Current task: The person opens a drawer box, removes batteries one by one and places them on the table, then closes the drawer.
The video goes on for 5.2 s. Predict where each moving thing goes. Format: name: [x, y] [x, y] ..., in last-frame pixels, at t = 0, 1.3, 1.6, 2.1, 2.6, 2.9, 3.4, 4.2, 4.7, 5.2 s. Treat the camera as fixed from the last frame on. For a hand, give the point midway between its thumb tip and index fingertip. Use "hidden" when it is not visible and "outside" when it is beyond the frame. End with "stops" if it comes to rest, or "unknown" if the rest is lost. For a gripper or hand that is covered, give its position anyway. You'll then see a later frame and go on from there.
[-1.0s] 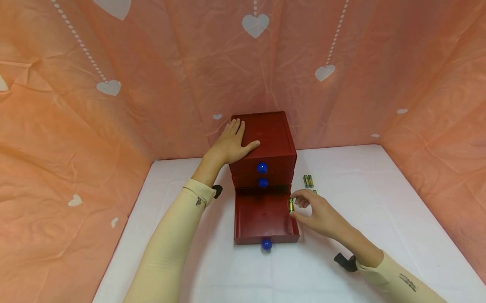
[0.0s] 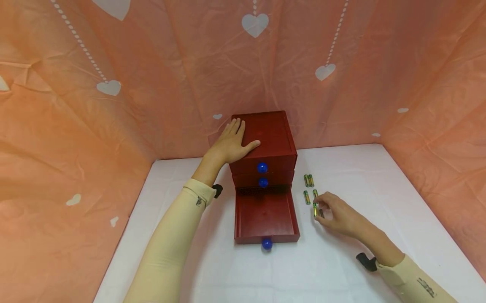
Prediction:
right hand: [312, 212] [314, 219] [314, 219] [314, 219] [312, 217] [308, 216] [298, 221] [277, 247] [271, 260] [269, 260]

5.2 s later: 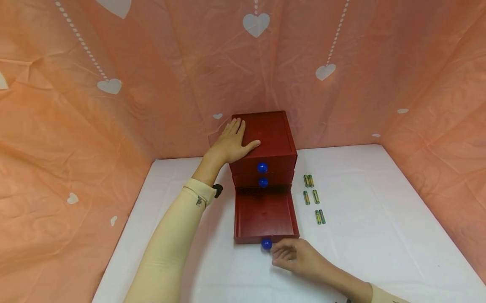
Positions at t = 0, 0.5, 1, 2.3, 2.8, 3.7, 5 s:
red drawer with blue knob: [266, 218] [266, 218] [266, 218] [266, 211] [265, 206] [264, 200] [263, 193]
right hand: [269, 259] [269, 257] [267, 253] [268, 239] [266, 231] [263, 219] [263, 204]

